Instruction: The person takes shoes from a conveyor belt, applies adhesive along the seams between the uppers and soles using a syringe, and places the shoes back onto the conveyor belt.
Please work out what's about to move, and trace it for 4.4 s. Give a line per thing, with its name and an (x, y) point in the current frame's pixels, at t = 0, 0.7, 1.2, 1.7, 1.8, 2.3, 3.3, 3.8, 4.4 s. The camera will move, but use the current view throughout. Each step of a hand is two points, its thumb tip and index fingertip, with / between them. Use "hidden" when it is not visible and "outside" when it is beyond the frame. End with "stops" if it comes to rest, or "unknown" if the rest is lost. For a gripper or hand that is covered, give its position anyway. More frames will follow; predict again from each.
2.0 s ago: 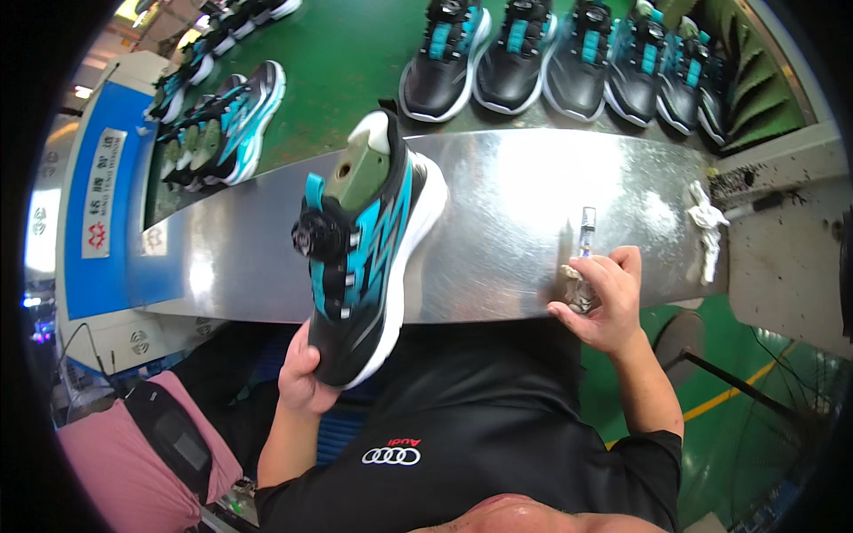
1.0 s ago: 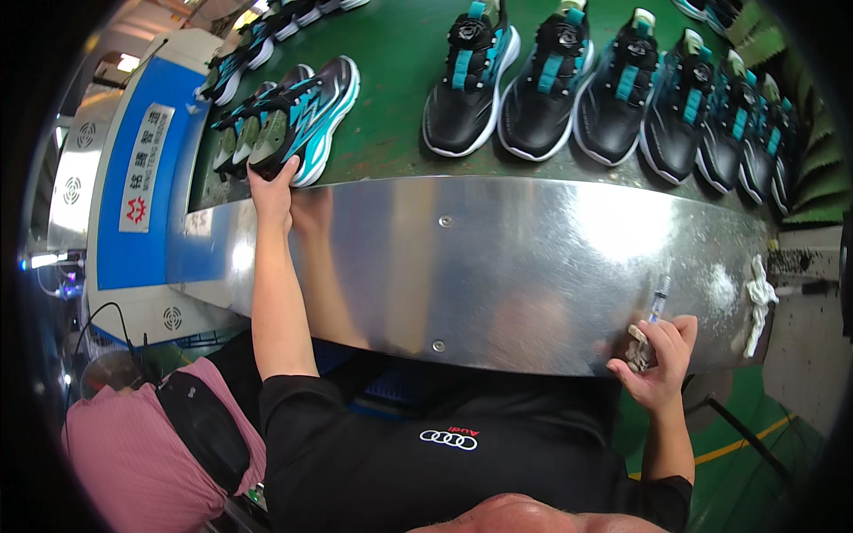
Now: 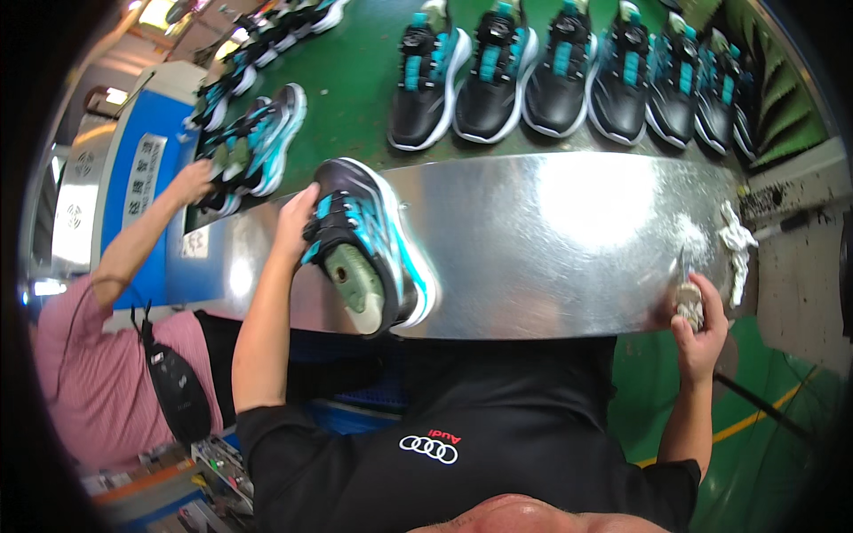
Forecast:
black and teal sneaker: (369, 247) (428, 248) (401, 272) (398, 271) (402, 264) (408, 242) (428, 243) (414, 261) (394, 288)
clear syringe with cloth-wrapped plunger: (685, 270) (597, 256) (455, 251) (448, 246) (459, 245) (512, 236) (553, 324) (559, 316) (527, 297)
left hand: (309, 189)/(324, 188) (381, 241)/(387, 156) (418, 293)/(393, 193) (407, 282)/(386, 185) (400, 277)/(386, 182) (361, 235)/(382, 161) (332, 173)/(380, 155) (330, 177)/(365, 169) (303, 312)/(324, 293)
right hand: (673, 321)/(691, 280) (746, 410)/(642, 280) (651, 410)/(512, 273) (643, 386)/(503, 268) (650, 382)/(513, 268) (658, 360)/(545, 256) (620, 423)/(573, 352) (611, 406)/(578, 344) (544, 393)/(538, 330)

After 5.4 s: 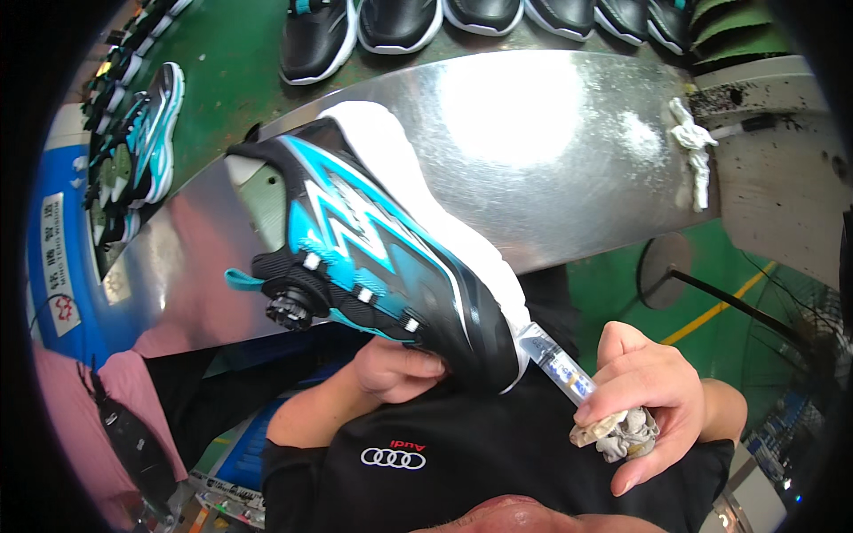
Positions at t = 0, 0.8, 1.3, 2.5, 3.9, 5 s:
black and teal sneaker: (380, 247) (444, 210) (435, 181) (253, 42) (289, 32) (289, 32)
black and teal sneaker: (153, 136) (153, 136) (153, 136) (153, 136) (262, 222) (320, 216)
clear syringe with cloth-wrapped plunger: (560, 366) (620, 348) (594, 343) (554, 160) (594, 165) (538, 160)
left hand: (426, 373)/(462, 318) (517, 272)/(540, 236) (508, 254)/(554, 218) (236, 87)/(248, 82) (247, 335)/(187, 277) (272, 239)/(235, 119)
right hand: (606, 497)/(580, 421) (584, 458)/(606, 407) (559, 403)/(572, 389) (528, 238)/(546, 192) (563, 253)/(588, 198) (822, 393)/(666, 201)

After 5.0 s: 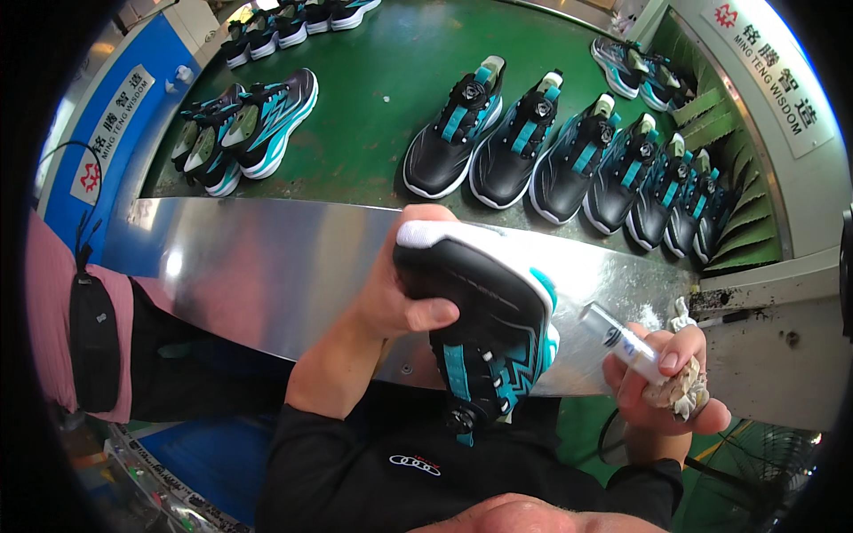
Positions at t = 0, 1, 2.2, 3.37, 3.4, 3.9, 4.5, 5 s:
black and teal sneaker: (477, 320) (464, 314) (465, 282) (409, 324) (416, 325) (457, 336) (516, 346) (565, 344)
clear syringe with cloth-wrapped plunger: (624, 342) (585, 338) (563, 377) (531, 357) (531, 357) (535, 397) (605, 463) (610, 453)
left hand: (453, 321)/(454, 223) (447, 324)/(447, 223) (365, 185)/(407, 181) (299, 350)/(314, 327) (313, 366)/(323, 335) (413, 444)/(433, 390) (514, 421)/(542, 402) (558, 388)/(573, 376)
right hand: (722, 429)/(661, 365) (698, 445)/(621, 369) (626, 450)/(586, 398) (546, 436)/(544, 385) (545, 438)/(543, 386) (557, 484)/(545, 426) outside/(611, 494) (578, 518)/(599, 485)

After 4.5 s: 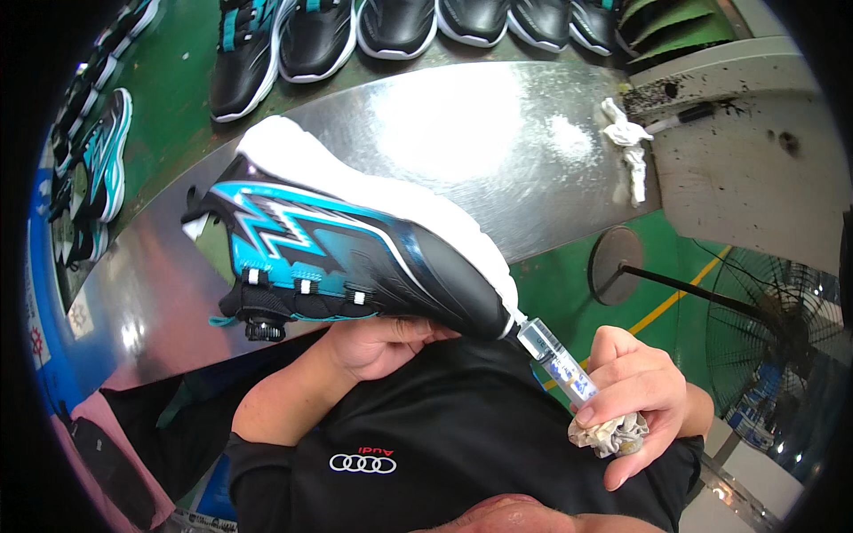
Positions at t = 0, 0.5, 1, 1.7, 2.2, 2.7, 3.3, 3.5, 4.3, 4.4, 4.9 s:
black and teal sneaker: (349, 240) (381, 214) (355, 183) (179, 229) (213, 59) (218, 54) stops
black and teal sneaker: (104, 157) (104, 157) (104, 157) (104, 157) (104, 157) (107, 152) (158, 255) (189, 243) (251, 190) (275, 194) (289, 254)
clear syringe with cloth-wrapped plunger: (561, 364) (566, 344) (540, 321) (492, 163) (499, 171) (500, 163) (515, 164) (557, 162) (566, 156) (555, 147) (273, 206)
left hand: (420, 329)/(452, 289) (449, 270)/(465, 245) (445, 241)/(478, 205) (191, 346)/(200, 295) (194, 113)/(200, 117) (115, 166)/(97, 164) (192, 311)/(132, 283) (196, 325)/(153, 273) (155, 164)/(163, 87) (189, 181)/(185, 93) (249, 271)/(203, 154)
right hand: (598, 487)/(579, 418) (548, 447)/(560, 402) (520, 393)/(530, 377) (479, 242)/(491, 198) (476, 250)/(494, 201) (477, 254)/(497, 197) (503, 230)/(514, 181) (540, 219)/(553, 175) (602, 303)/(584, 190) (642, 324)/(586, 182) unknown

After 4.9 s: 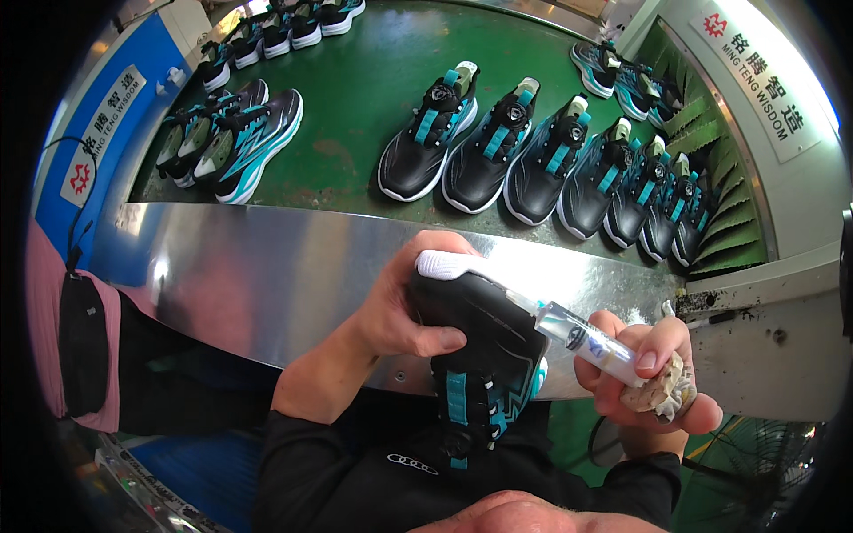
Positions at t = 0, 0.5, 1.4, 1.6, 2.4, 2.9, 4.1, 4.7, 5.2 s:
black and teal sneaker: (480, 346) (479, 351) (453, 310) (452, 306) (421, 321) (382, 335) (468, 361) (523, 359) (539, 339)
clear syringe with cloth-wrapped plunger: (590, 342) (571, 341) (557, 349) (554, 370) (547, 403) (526, 381) (558, 451) (605, 465) (591, 455)
left hand: (456, 345)/(463, 250) (458, 352)/(467, 253) (405, 248)/(436, 211) (393, 226)/(438, 212) (366, 205)/(397, 209) (278, 295)/(298, 284) (453, 459)/(484, 421) (540, 410)/(553, 407) (568, 392)/(586, 381)
right hand: (722, 424)/(648, 369) (710, 420)/(623, 369) (630, 424)/(579, 371) (619, 438)/(571, 389) (594, 468)/(566, 426) (548, 456)/(541, 409) (581, 526)/(571, 479) outside/(600, 498) (556, 502)/(577, 482)

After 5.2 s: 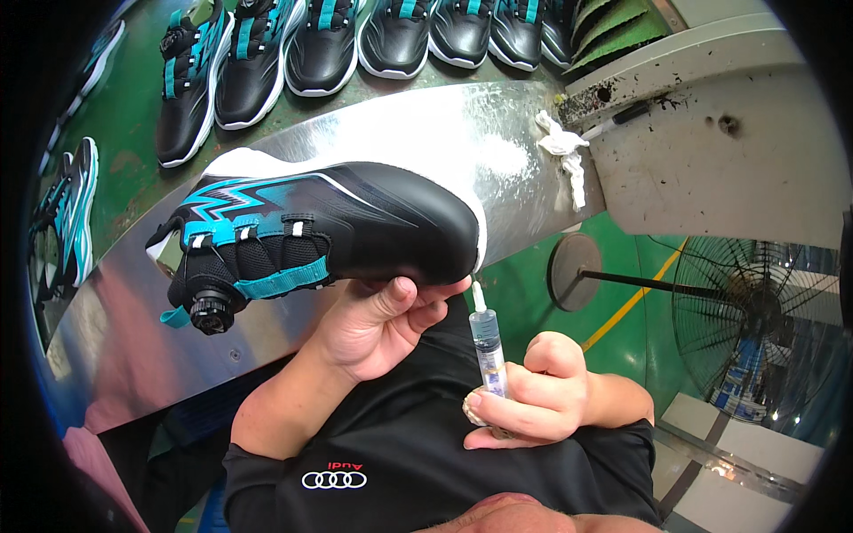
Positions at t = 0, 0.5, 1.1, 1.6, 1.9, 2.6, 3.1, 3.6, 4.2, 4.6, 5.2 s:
black and teal sneaker: (320, 233) (316, 225) (114, 231) (155, 101) stops
black and teal sneaker: (76, 213) (76, 213) (76, 213) (76, 213) (91, 192) (141, 273) (139, 273) (219, 237) (184, 298) (170, 312) (160, 293)
clear syringe with cloth-wrapped plunger: (489, 353) (544, 322) (416, 190) (426, 195) (446, 202) (420, 188) (496, 192) (494, 171) (234, 239) (195, 259) (226, 241)
left hand: (399, 283)/(423, 256) (388, 322)/(421, 278) (121, 328)/(123, 286) (100, 225)/(104, 224) (84, 244)/(72, 242) (217, 231)/(213, 223) (144, 189)/(152, 183) (120, 205)/(136, 146) (187, 296)/(158, 194) (210, 316)/(159, 211) (163, 301)/(151, 194)
right hand: (470, 428)/(478, 401) (490, 410)/(512, 374) (406, 271)/(414, 225) (409, 279)/(422, 229) (416, 286)/(432, 232) (396, 274)/(408, 226) (464, 247)/(482, 202) (512, 290)/(503, 204) (688, 378)/(260, 250) (517, 517)/(189, 282) (519, 447)/(246, 268)

